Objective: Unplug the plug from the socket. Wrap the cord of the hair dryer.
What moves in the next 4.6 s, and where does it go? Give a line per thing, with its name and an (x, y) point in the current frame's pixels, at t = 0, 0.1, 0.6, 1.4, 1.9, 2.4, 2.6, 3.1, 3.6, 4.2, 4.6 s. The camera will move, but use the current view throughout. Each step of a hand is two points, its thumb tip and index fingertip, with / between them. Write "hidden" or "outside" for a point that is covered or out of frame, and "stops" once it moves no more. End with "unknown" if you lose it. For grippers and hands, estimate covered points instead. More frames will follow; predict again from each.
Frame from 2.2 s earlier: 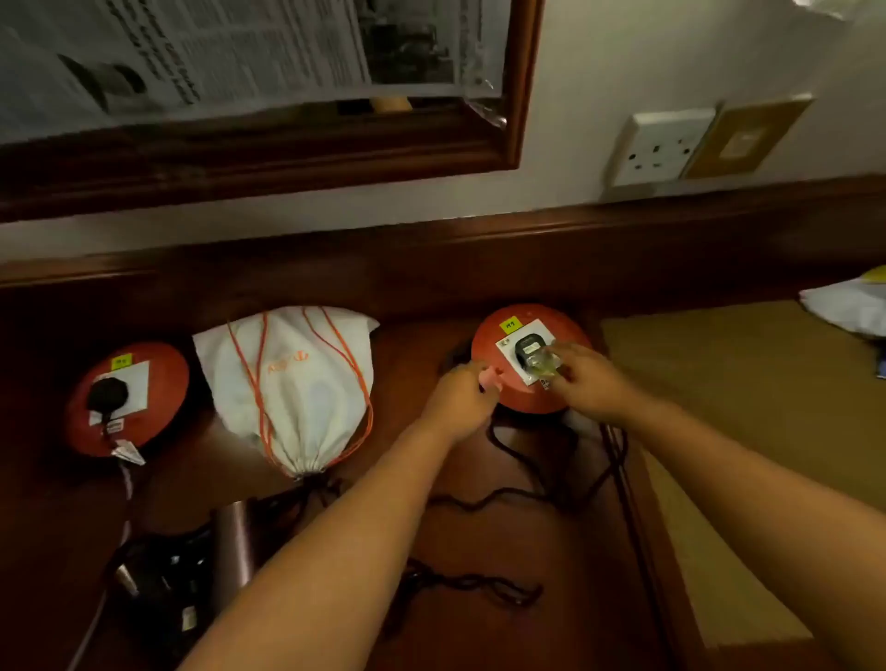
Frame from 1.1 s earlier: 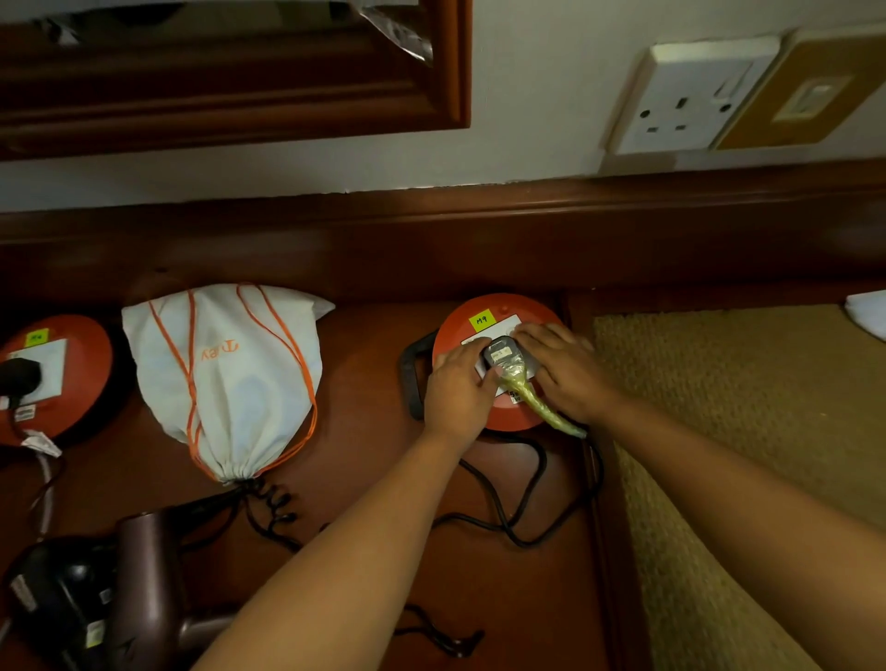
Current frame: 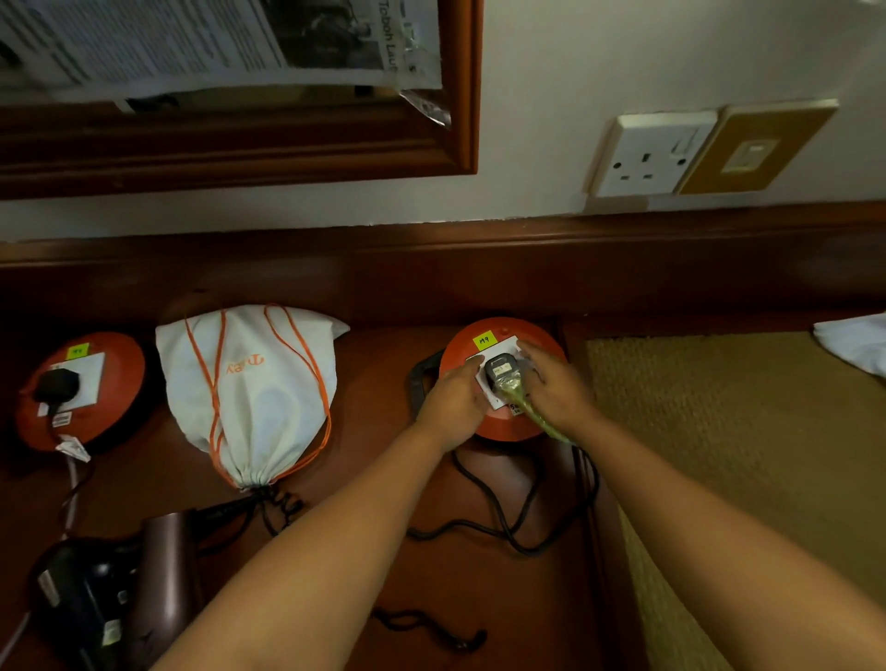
rose-brown hair dryer: (163, 602) (163, 602) (163, 602) (163, 602) (163, 602) (163, 602) (163, 602) (142, 618) (142, 624) (20, 597) outside
black plug with yellowish tag and cord: (504, 374) (502, 374) (496, 368) (494, 365) (504, 359) (469, 428) (415, 509) (350, 592) (351, 624) stops
left hand: (480, 391)/(479, 353) (473, 398)/(476, 357) (484, 405)/(476, 350) (483, 402)/(475, 350) (483, 405)/(474, 352) (411, 447)/(418, 430) (335, 514)/(347, 499) (213, 604)/(230, 582) (232, 649)/(244, 595) (159, 611)/(169, 553) (131, 530)/(145, 459)
right hand: (525, 364)/(518, 341) (515, 372)/(515, 342) (485, 383)/(512, 345) (489, 381)/(511, 355) (502, 367)/(523, 340) (473, 433)/(489, 394) (434, 507)/(448, 456) (390, 576)/(389, 525) (291, 641)/(298, 598) (259, 587)/(308, 525) (192, 532)/(199, 522)

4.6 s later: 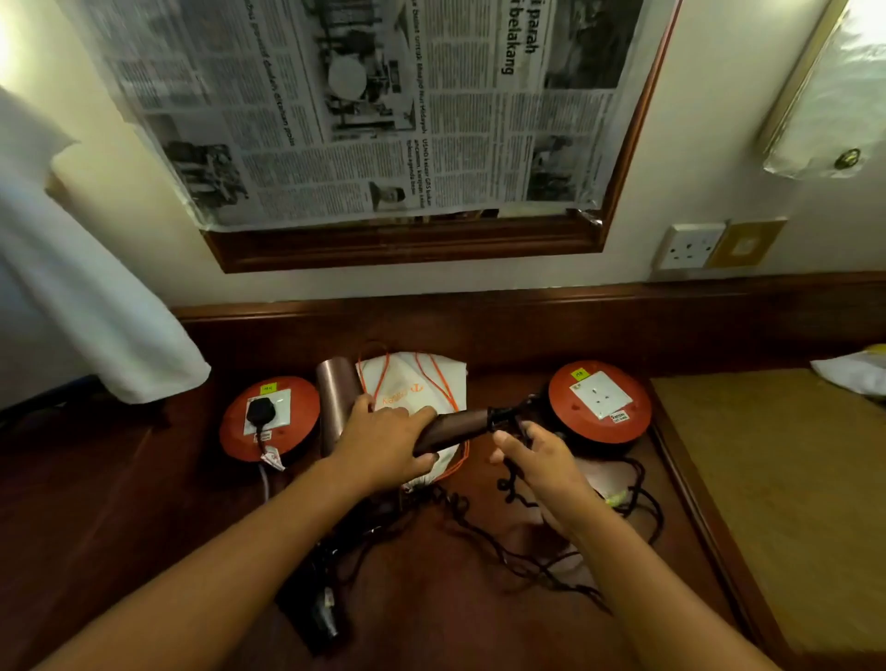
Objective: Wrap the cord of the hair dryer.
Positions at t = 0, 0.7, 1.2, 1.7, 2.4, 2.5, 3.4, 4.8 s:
rose-brown hair dryer: (346, 429) (373, 409) (357, 400) (334, 387) (328, 385) (328, 383) (328, 375) (335, 381)
left hand: (437, 446)/(432, 409) (448, 424)/(455, 402) (483, 401)/(442, 407) (477, 405)/(438, 390) (469, 365)/(433, 357) (470, 363)/(435, 358) (474, 405)/(439, 384) (478, 366)/(437, 368)
right hand: (495, 432)/(492, 431) (519, 423)/(517, 438) (514, 394)/(499, 400) (515, 355)/(512, 363) (523, 372)/(507, 344) (523, 381)/(502, 364) (518, 366)/(515, 366) (512, 381)/(504, 400)

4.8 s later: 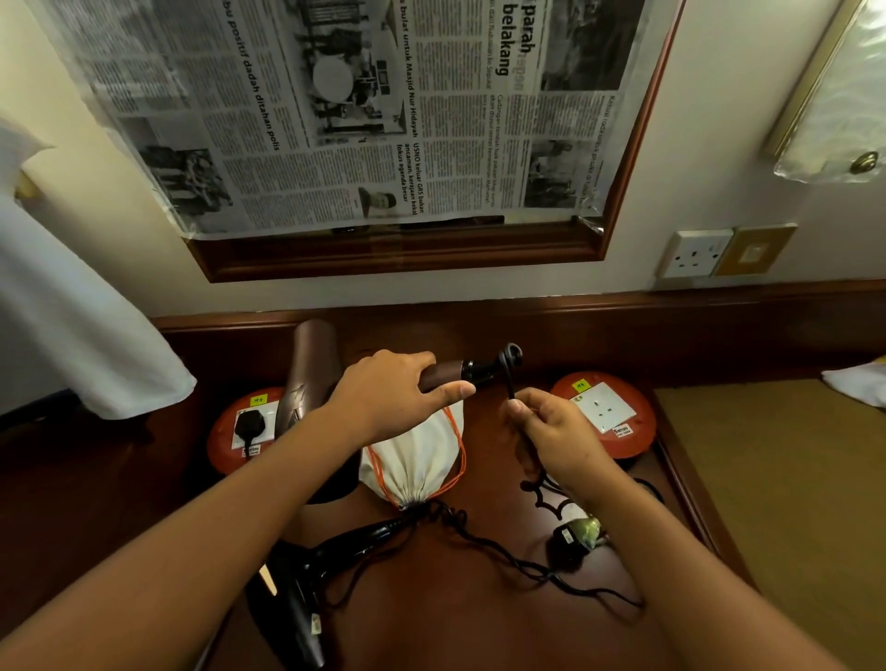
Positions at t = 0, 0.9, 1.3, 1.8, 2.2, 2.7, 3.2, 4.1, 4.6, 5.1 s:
rose-brown hair dryer: (317, 401) (310, 375) (318, 374) (310, 400) (320, 406) (325, 404) (321, 393) (319, 399) (321, 401) (340, 400)
black plug with yellowish tag and cord: (570, 542) (570, 542) (570, 542) (570, 542) (570, 542) (570, 542) (545, 517) (584, 526) (591, 542) (596, 545)
left hand: (470, 385)/(428, 386) (470, 416)/(433, 391) (485, 408)/(439, 383) (469, 395)/(423, 378) (474, 391)/(435, 380) (482, 395)/(449, 385) (485, 428)/(439, 412) (482, 390)/(440, 380) (488, 386)/(433, 391) (501, 411)/(458, 407)
right hand: (508, 400)/(500, 420) (514, 376)/(506, 377) (520, 360)/(502, 363) (497, 394)/(478, 362) (492, 418)/(487, 441) (507, 393)/(503, 417) (520, 371)/(517, 372) (515, 406)/(504, 376) (501, 410)/(509, 438) (525, 404)/(523, 416)

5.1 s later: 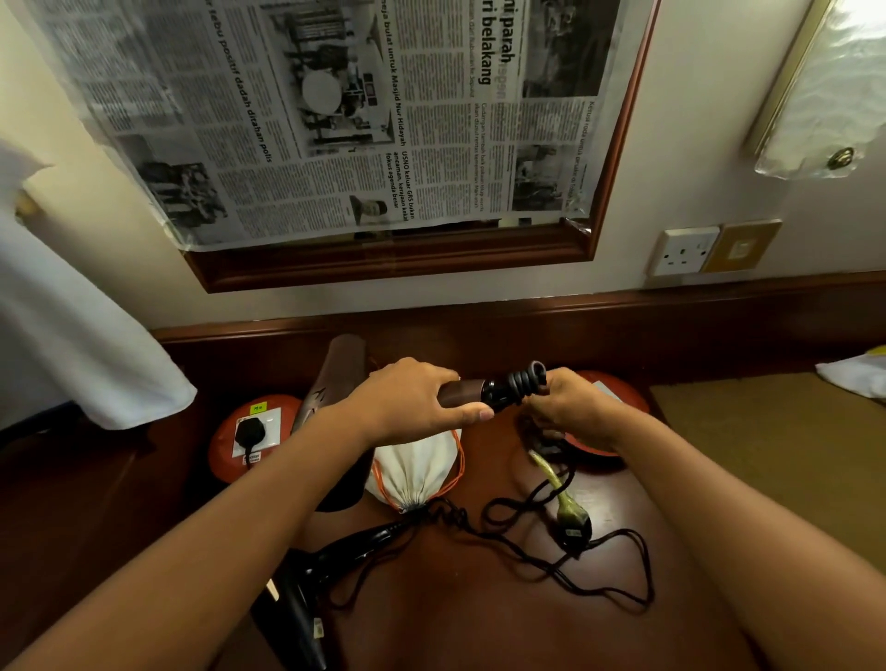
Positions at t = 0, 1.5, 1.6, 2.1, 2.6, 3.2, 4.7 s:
black plug with yellowish tag and cord: (573, 528) (541, 547) (539, 541) (527, 504) (582, 484) (522, 525) (522, 522)
left hand: (492, 409)/(451, 407) (487, 384)/(440, 393) (494, 385)/(447, 395) (481, 422)/(466, 398) (469, 436)/(461, 413) (462, 405)/(446, 384) (483, 432)/(477, 411)
right hand: (517, 402)/(514, 414) (506, 424)/(497, 441) (510, 411)/(502, 443) (509, 396)/(518, 413) (504, 371)/(519, 366) (512, 387)/(492, 374) (515, 368)/(524, 375)

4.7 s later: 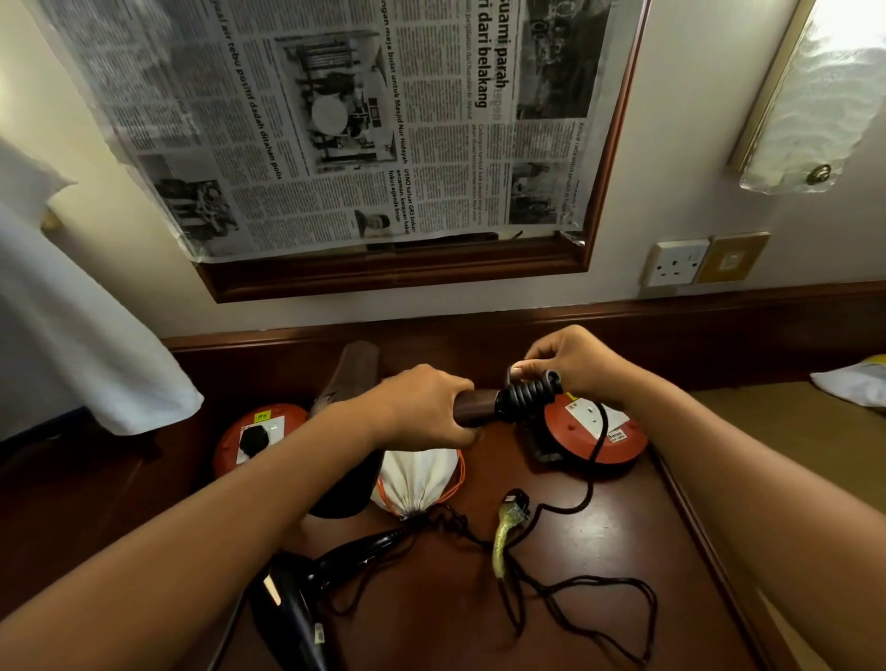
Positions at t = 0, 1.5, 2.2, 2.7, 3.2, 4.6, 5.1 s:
rose-brown hair dryer: (346, 398) (361, 406) (342, 397) (340, 403) (341, 406) (351, 397) (361, 425)
black plug with yellowish tag and cord: (514, 508) (486, 503) (496, 504) (562, 505) hidden (565, 507) (529, 491)
left hand: (480, 433)/(475, 414) (495, 407)/(471, 398) (482, 436)/(475, 413) (464, 428)/(458, 408) (466, 415)/(449, 398) (492, 435)/(482, 412) (488, 461)/(477, 439)
right hand: (511, 373)/(521, 380) (512, 410)/(528, 454) (519, 392)/(517, 393) (491, 378)/(498, 390) (498, 424)/(487, 390) (531, 420)/(515, 424) (516, 444)/(517, 435)

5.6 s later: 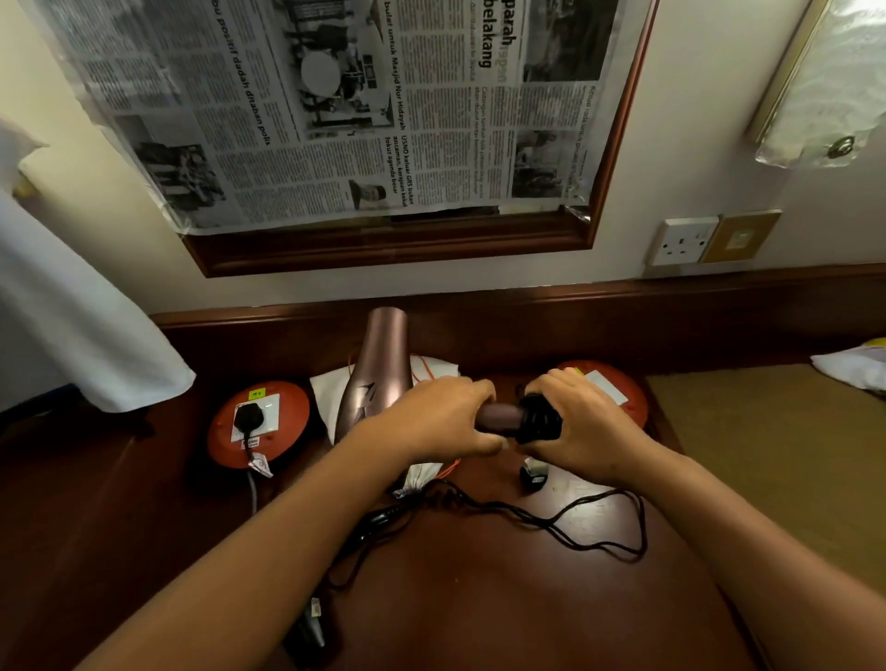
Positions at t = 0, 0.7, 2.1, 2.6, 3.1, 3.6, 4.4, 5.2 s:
rose-brown hair dryer: (379, 401) (386, 419) (386, 429) (395, 428) (389, 424) (389, 427) (385, 386) (394, 401)
black plug with yellowish tag and cord: (534, 472) (526, 472) hidden (556, 533) (565, 521) (551, 450) (555, 523) (562, 512)
left hand: (506, 439)/(489, 409) (388, 401)/(353, 363) (390, 421)/(345, 388) (389, 413)/(360, 393) (378, 410)/(365, 386) (391, 414)/(359, 377) (386, 381)/(333, 350) (383, 390)/(374, 370)
right hand: (518, 443)/(523, 403) (507, 458)/(516, 413) (501, 445)/(493, 478) (512, 440)/(509, 475) (527, 428)/(531, 436) (522, 383)/(526, 384) (518, 404)/(506, 400) (511, 408)/(508, 444)

